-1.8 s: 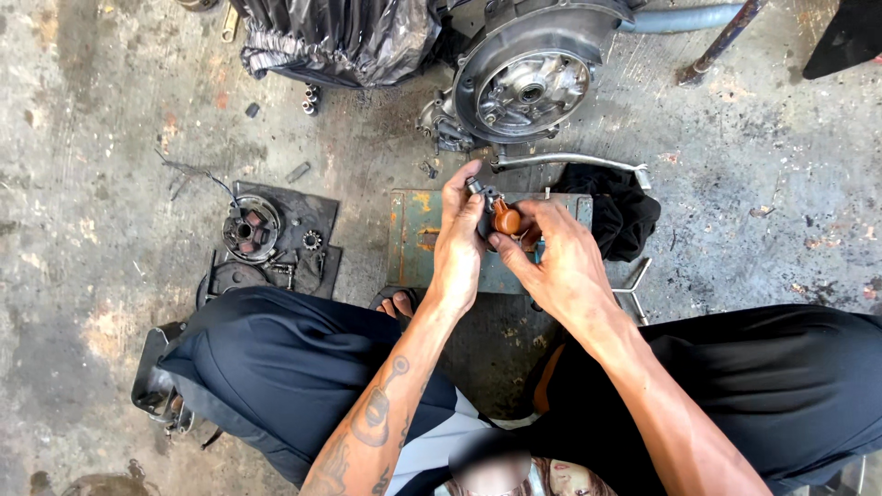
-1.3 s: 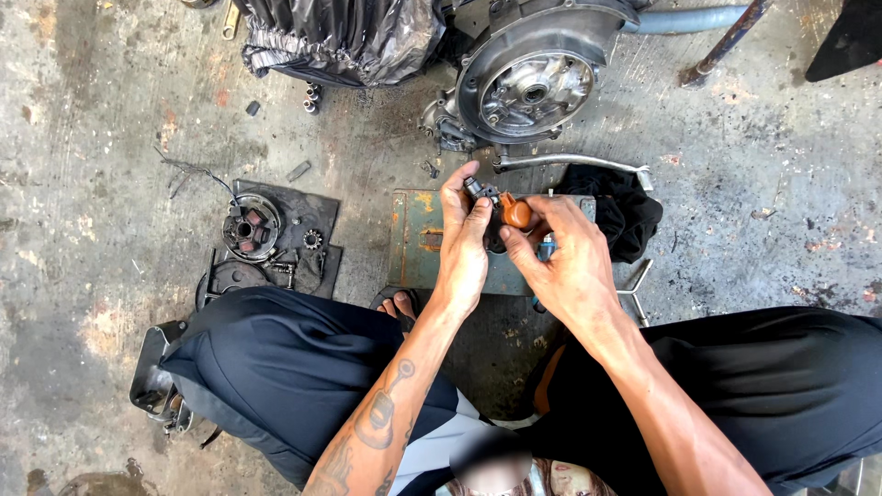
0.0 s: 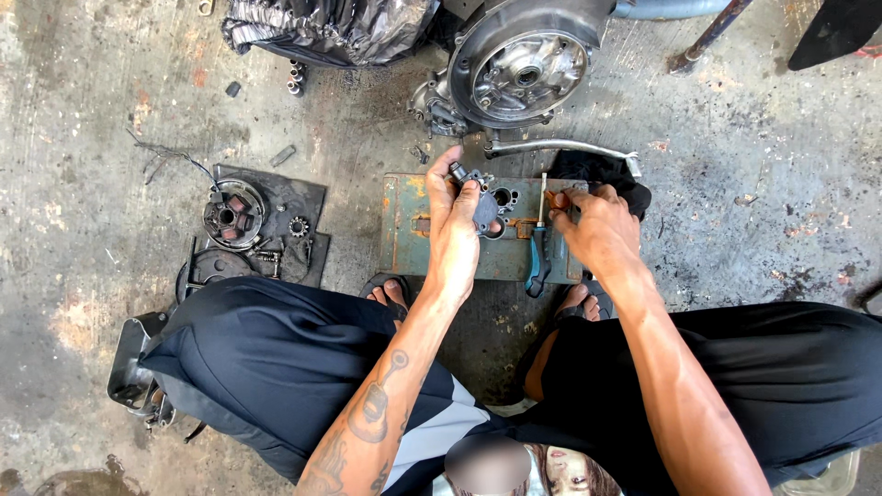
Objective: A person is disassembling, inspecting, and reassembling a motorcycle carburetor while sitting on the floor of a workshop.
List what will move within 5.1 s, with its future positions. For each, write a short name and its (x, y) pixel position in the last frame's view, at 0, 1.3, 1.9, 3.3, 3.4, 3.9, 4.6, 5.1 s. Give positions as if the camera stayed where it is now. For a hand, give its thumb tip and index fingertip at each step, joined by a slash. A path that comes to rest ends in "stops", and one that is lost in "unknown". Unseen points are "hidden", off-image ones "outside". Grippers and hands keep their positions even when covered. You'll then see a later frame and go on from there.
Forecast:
grey metal carburetor top cover: (477, 197) (482, 200) (479, 195) (483, 202) (483, 205) (381, 241) (350, 249) (352, 252)
dark grey flat gasket: (485, 211) (488, 212) (488, 211) (514, 198) (526, 188) (474, 194) (404, 206) (412, 204)
left hand: (470, 186)/(458, 154) (475, 187)/(467, 158) (465, 191)/(466, 165) (465, 194)/(472, 170) (461, 192)/(470, 169) (356, 222)/(361, 208) (332, 242)/(326, 225) (333, 239)/(329, 226)
right hand: (556, 214)/(566, 196) (555, 214)/(579, 197) (481, 228)/(503, 190) (505, 214)/(514, 186) (512, 207)/(520, 174) (469, 224)/(485, 175) (404, 223)/(420, 214) (411, 229)/(427, 207)

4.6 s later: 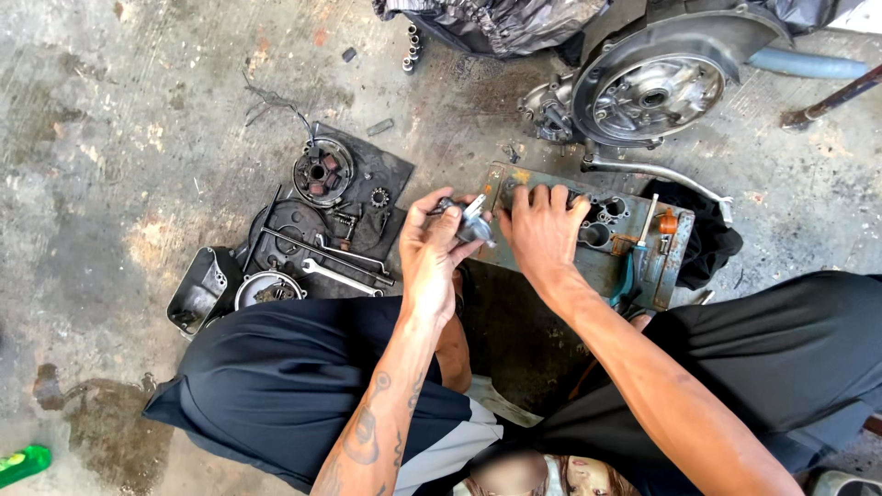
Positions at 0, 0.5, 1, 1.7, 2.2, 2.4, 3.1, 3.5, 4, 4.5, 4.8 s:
grey metal carburetor top cover: (467, 220) (469, 223) (468, 222) (468, 221) (578, 221) (592, 225) (626, 169) (574, 164) (552, 164) (565, 169) (570, 176)
blue and black handled screwdriver: (635, 258) (635, 258) (635, 258) (635, 258) (635, 258) (635, 258) (640, 256) (640, 243) (602, 263) (610, 269) (603, 274)
round metal filter cap: hidden hidden hidden hidden hidden hidden (633, 173) (575, 172) (555, 174) (570, 178) (572, 184)
left hand: (454, 209)/(448, 192) (457, 206)/(451, 194) (455, 207)/(449, 194) (455, 207)/(448, 196) (561, 224)/(540, 206) (584, 230)/(583, 209) (616, 157)/(627, 140) (564, 136)/(585, 126) (530, 136)/(567, 133) (540, 136)/(583, 143) (559, 145)/(586, 164)
right hand: (503, 211)/(525, 205) (503, 220)/(528, 201) (503, 221)/(523, 201) (518, 198)/(513, 190) (590, 230)/(591, 213) (611, 233)/(611, 205) (623, 268)/(642, 272) (633, 266)/(612, 251) (607, 267)/(571, 268) (616, 265)/(577, 273) (610, 262)/(586, 293)

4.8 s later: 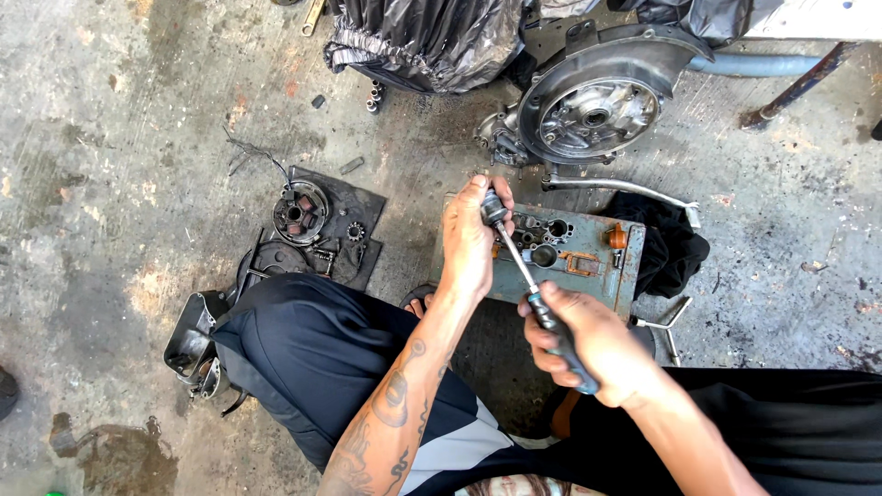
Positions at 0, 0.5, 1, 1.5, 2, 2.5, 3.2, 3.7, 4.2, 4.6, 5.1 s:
grey metal carburetor top cover: (492, 207) (485, 206) (461, 198) (471, 206) (466, 207) (464, 207) (468, 204) (472, 200) (483, 203) (468, 199) (473, 204)
blue and black handled screwdriver: (535, 296) (537, 284) (539, 281) (530, 287) (525, 289) (523, 289) (524, 294) (536, 281) stops
round metal filter cap: (495, 214) (488, 211) (468, 205) (477, 212) (473, 212) (471, 212) (473, 210) stops
left hand: (477, 179)/(505, 194) (467, 179)/(496, 193) (430, 170)/(469, 179) (443, 176)/(482, 188) (437, 179)/(476, 190) (437, 178)/(474, 191) (445, 178)/(479, 190) (442, 173)/(484, 183) (458, 178)/(499, 191) (436, 172)/(476, 184) (457, 170)/(479, 186)
right hand: (545, 284)/(526, 315) (524, 292)/(541, 288) (554, 290)/(530, 288) (544, 295)/(518, 288) (540, 294)/(516, 291) (539, 294)/(514, 293) (536, 303)/(506, 298) (559, 276)/(538, 308) (560, 279)/(553, 298) (549, 288)/(539, 282) (548, 287)/(537, 284)

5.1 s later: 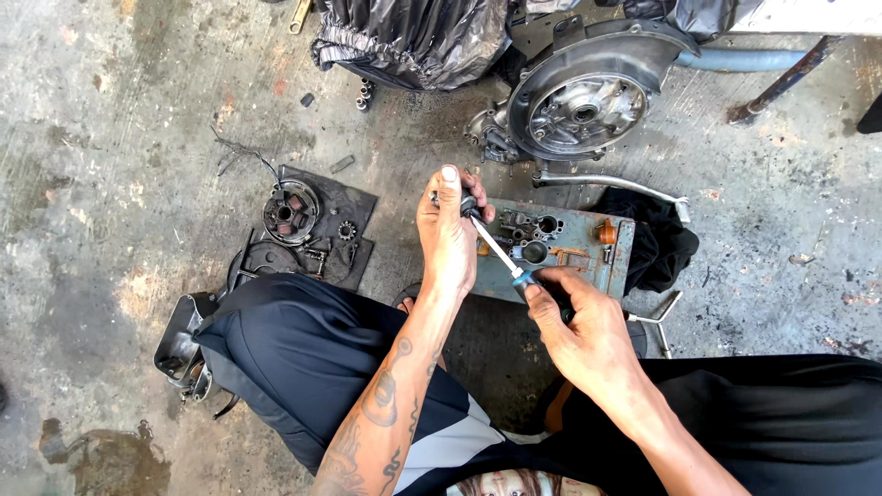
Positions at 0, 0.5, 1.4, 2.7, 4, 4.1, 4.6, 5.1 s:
grey metal carburetor top cover: (463, 203) (473, 190) (487, 188) (492, 191) (502, 197) (502, 198) (501, 196) (489, 192)
blue and black handled screwdriver: (522, 278) (537, 280) (569, 263) (560, 274) (574, 273) (571, 274) (572, 271) (631, 238)
round metal filter cap: (469, 207) (481, 198) (495, 196) (497, 198) (508, 203) (507, 204) (505, 203) (493, 196)
left hand: (446, 168)/(469, 184) (474, 196)/(492, 172) (495, 190)/(505, 168) (510, 199)/(514, 172) (509, 221)/(523, 176) (508, 221)/(522, 176) (508, 218)/(521, 174) (501, 212)/(504, 170)
right hand: (540, 285)/(529, 282) (556, 310)/(525, 291) (567, 282)/(585, 256) (574, 277)/(557, 298) (560, 278)/(581, 266) (557, 287)/(584, 267) (565, 287)/(580, 261) (624, 248)/(630, 239)

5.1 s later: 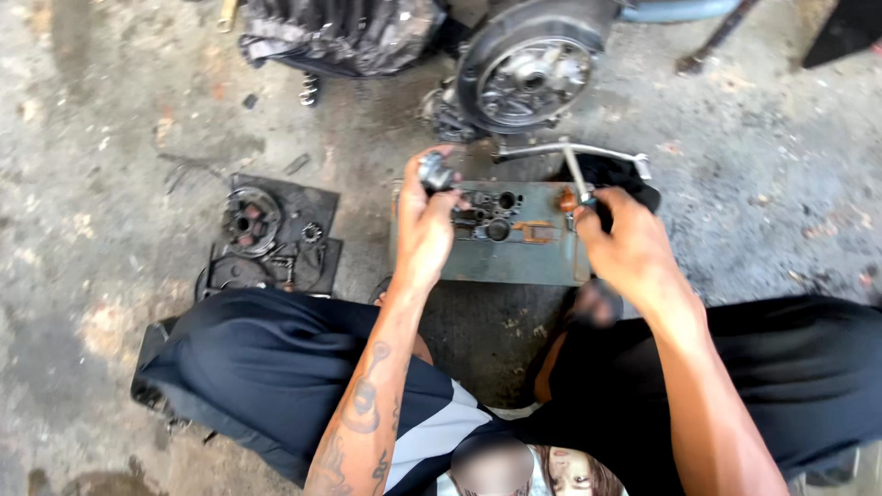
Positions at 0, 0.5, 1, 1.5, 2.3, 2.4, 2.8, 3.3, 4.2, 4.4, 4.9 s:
grey metal carburetor top cover: (436, 174) (454, 181) (460, 183) (462, 186) (463, 189) (464, 188) (464, 190) (465, 191) (496, 202) (495, 202) (489, 198)
blue and black handled screwdriver: (586, 201) (591, 228) (590, 227) (587, 228) (592, 229) (593, 229) (583, 228) (584, 228) (580, 202) stops
round metal filter cap: (441, 178) (461, 187) (465, 187) (468, 190) (468, 193) (469, 192) (470, 194) (470, 196) (505, 208) stops
left hand: (451, 192)/(448, 149) (465, 201)/(464, 159) (469, 205)/(471, 162) (470, 206)/(473, 162) (473, 210)/(476, 167) (472, 210)/(477, 166) (472, 211)/(477, 168) (473, 213)/(478, 168) (495, 204)/(510, 164) (493, 204)/(508, 167) (488, 202)/(500, 167)
right hand: (579, 212)/(586, 202) (584, 229)/(605, 222) (582, 231)/(604, 216) (582, 228)/(594, 208) (589, 226)/(603, 205) (587, 227)/(603, 205) (578, 227)/(590, 200) (572, 226)/(605, 201) (512, 219)/(516, 210) (510, 228)/(522, 205) (500, 216)/(506, 212)

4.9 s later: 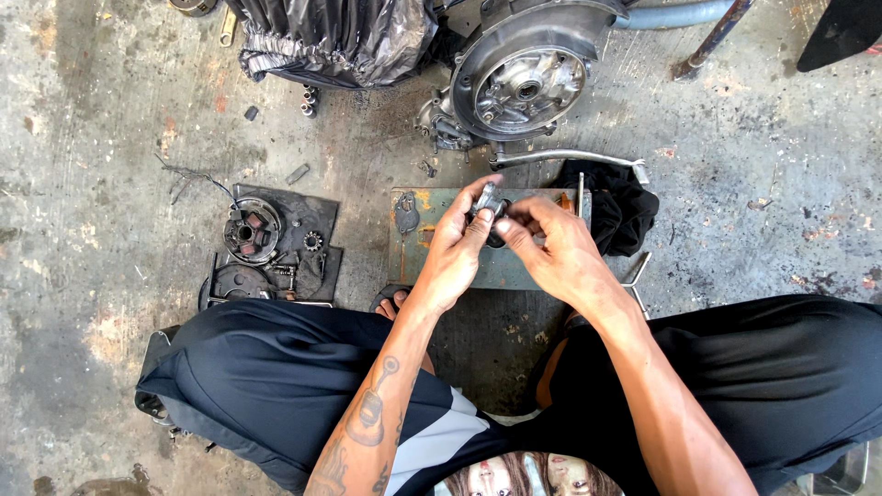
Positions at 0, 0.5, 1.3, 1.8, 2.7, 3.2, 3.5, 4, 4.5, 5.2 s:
grey metal carburetor top cover: (488, 205) (486, 206) (484, 203) (470, 196) (390, 204) (354, 250) (357, 249) (363, 250) (410, 228) (468, 189)
round metal filter cap: (500, 211) (502, 212) (501, 214) (496, 208) (497, 200) (416, 254) (417, 250) hidden hidden hidden
left hand: (486, 208)/(498, 174) (483, 208)/(495, 174) (484, 209)/(494, 179) (469, 201)/(479, 171) (390, 204)/(391, 179) (348, 246)/(352, 223) (349, 247)/(356, 222) (348, 248)/(368, 219) (391, 221)/(418, 199) (455, 179)/(480, 160)
right hand: (499, 222)/(505, 219) (510, 218)/(510, 221) (506, 226)/(513, 210) (500, 213)/(496, 206) (496, 203)/(494, 188) (415, 255)/(417, 244) (416, 250)/(420, 238) (418, 243)/(413, 229) (474, 228)/(467, 217) (578, 228)/(604, 221)

